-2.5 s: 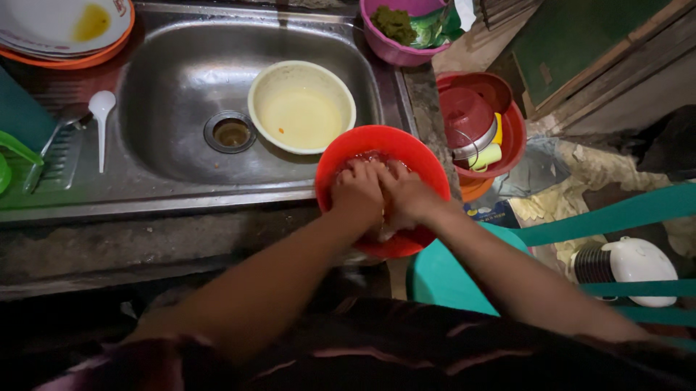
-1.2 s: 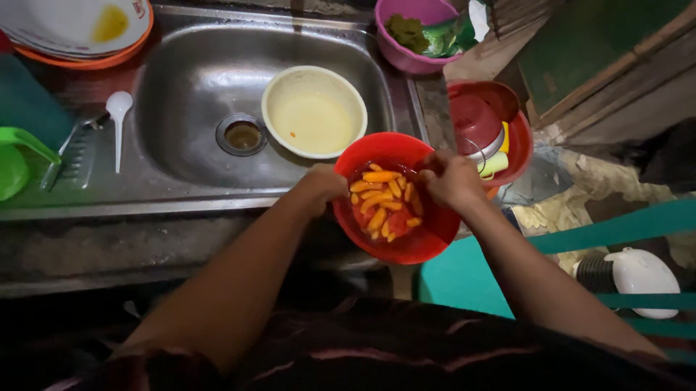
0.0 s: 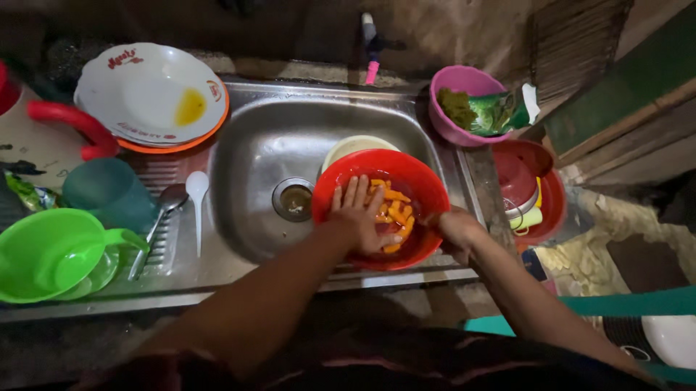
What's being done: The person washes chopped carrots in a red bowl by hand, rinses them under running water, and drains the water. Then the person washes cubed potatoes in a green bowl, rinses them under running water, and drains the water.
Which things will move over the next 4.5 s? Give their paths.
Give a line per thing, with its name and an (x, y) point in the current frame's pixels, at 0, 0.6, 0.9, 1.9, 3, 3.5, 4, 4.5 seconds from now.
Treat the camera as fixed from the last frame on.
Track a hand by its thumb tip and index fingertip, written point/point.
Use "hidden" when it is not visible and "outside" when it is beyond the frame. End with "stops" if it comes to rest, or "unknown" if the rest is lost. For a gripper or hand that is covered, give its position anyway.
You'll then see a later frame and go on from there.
red plastic bowl of carrots: (381, 209) (370, 207) (369, 206) (364, 203) (358, 195) (358, 188) (356, 178) (316, 179)
left hand: (400, 241)/(379, 183) (396, 245)/(377, 183) (398, 244)/(378, 182) (393, 241)/(377, 180) (388, 233)/(371, 168) (376, 203)/(360, 156) (314, 186)/(328, 186) (283, 193)/(283, 186)
right hand: (426, 217)/(423, 218) (416, 213)/(415, 211) (415, 210)/(414, 209) (411, 204)/(409, 205) (406, 190)/(403, 188) (405, 187)/(403, 186) (404, 184)/(398, 189) (337, 171)/(348, 144)

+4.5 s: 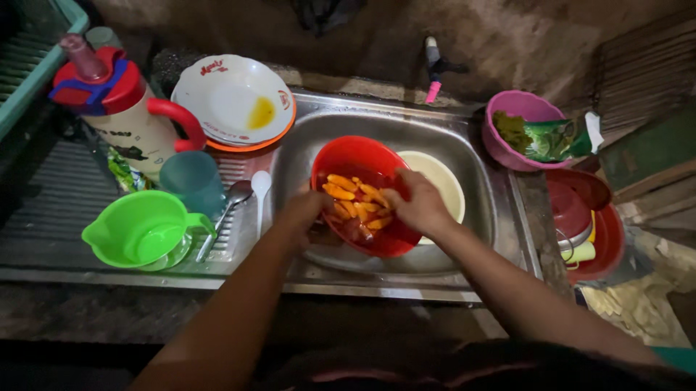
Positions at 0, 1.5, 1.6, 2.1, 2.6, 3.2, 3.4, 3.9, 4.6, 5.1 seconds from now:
red plastic bowl of carrots: (367, 197) (332, 187) (330, 187) (332, 186) (339, 181) (353, 172) (356, 171) (361, 171) (407, 186) (422, 213)
left hand: (334, 206)/(334, 199) (308, 193)/(283, 163) (308, 190)/(282, 159) (315, 182)/(288, 153) (333, 172)/(308, 146) (346, 172)/(323, 120) (353, 172)/(324, 119) (331, 175)/(341, 153) (360, 204)/(368, 183) (369, 220)/(379, 211)
right hand: (387, 191)/(400, 166) (310, 198)/(322, 170) (308, 197)/(321, 168) (314, 197)/(318, 166) (312, 187)/(317, 169) (331, 176)/(315, 179) (335, 176)/(320, 178) (340, 178)/(342, 149) (433, 190)/(427, 175) (465, 229)/(464, 224)

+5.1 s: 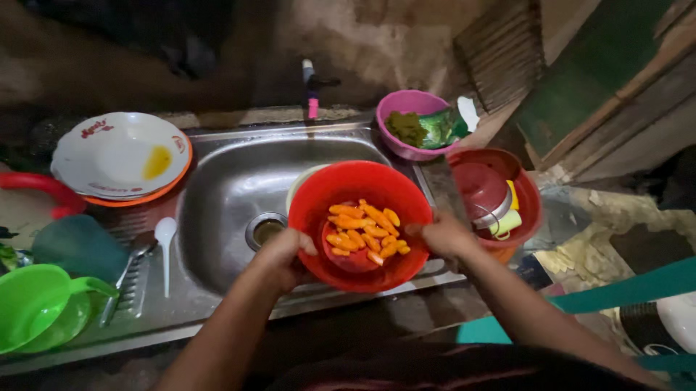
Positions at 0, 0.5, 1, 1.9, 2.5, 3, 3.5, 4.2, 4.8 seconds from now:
red plastic bowl of carrots: (361, 226) (389, 210) (511, 249) hidden hidden hidden hidden hidden hidden
left hand: (313, 248)/(322, 237) (333, 181)/(348, 181) (452, 175)/(488, 187) outside unknown
right hand: (402, 228)/(401, 225) (445, 206)/(435, 202) (606, 270)/(577, 257) unknown

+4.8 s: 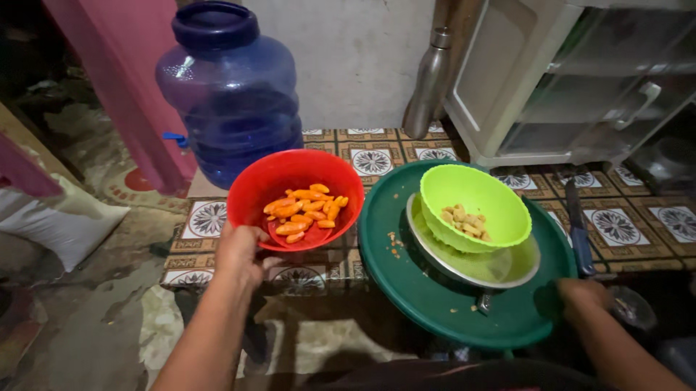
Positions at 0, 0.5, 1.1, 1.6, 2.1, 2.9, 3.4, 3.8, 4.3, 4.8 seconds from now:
lime green scalloped bowl of potatoes: (473, 209) (473, 209) (472, 196) (393, 197) (412, 215) (631, 304) hidden hidden hidden hidden
round dark green tray: (465, 255) (448, 236) (448, 236) (448, 236) (448, 236) (448, 236) (448, 236) hidden hidden hidden
left hand: (264, 237)/(255, 205) (282, 242)/(259, 214) (278, 205)/(246, 191) (331, 165)/(358, 173) (354, 175)/(380, 179) (545, 198)/(579, 221) unknown
right hand: (555, 277)/(565, 289) (537, 213)/(528, 239) (501, 230)/(499, 229) (455, 207)/(448, 209) (495, 205)/(477, 201) outside unknown

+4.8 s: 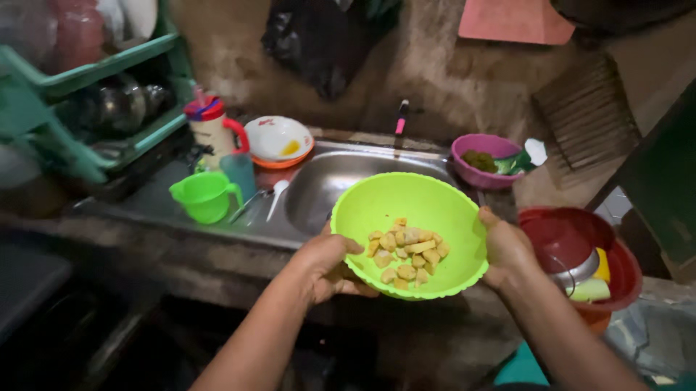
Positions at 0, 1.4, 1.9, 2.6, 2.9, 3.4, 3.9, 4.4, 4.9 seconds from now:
lime green scalloped bowl of potatoes: (409, 235) (373, 187) (378, 170) (378, 166) (380, 167) (381, 166) (381, 164) (371, 171) (358, 186)
black tap handle: (413, 111) (394, 121) (390, 125) (389, 125) (389, 126) (390, 125) (391, 125) (392, 124) (389, 116)
left hand: (361, 247)/(355, 215) (345, 202)/(345, 192) (352, 187)/(356, 182) (354, 183)/(358, 178) (354, 184)/(358, 179) (355, 181)/(360, 176) (357, 175)/(363, 171) (347, 186)/(351, 181) (326, 198)/(330, 194)
right hand: (483, 209)/(462, 212) (399, 136)/(404, 115) (395, 139)/(397, 123) (397, 140)/(396, 123) (399, 144)/(397, 124) (400, 149)/(399, 124) (398, 147)/(398, 125) (394, 132)/(396, 124) (388, 124)/(396, 111)

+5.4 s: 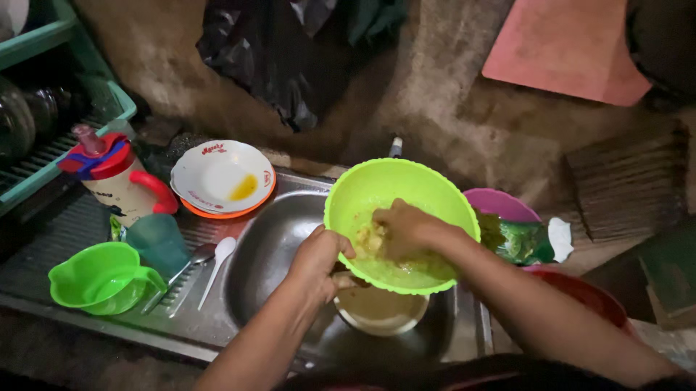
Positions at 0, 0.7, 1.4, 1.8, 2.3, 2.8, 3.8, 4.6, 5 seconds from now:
lime green scalloped bowl of potatoes: (401, 226) (409, 217) (399, 221) (395, 219) (397, 216) (391, 207) (368, 207) (378, 203) (377, 200)
left hand: (350, 251)/(353, 226) (357, 240)/(360, 216) (351, 246)/(351, 219) (346, 245)/(350, 226) (348, 243)/(348, 221) (344, 236)/(339, 203) (335, 209)/(335, 190) (354, 199)/(344, 172) (358, 198)/(344, 162)
right hand: (389, 258)/(374, 224) (386, 256)/(375, 223) (387, 234)/(382, 227) (393, 266)/(374, 217) (366, 258)/(359, 218) (367, 239)/(378, 192) (335, 227)/(339, 196) (336, 227)/(329, 206) (335, 219)/(328, 208)

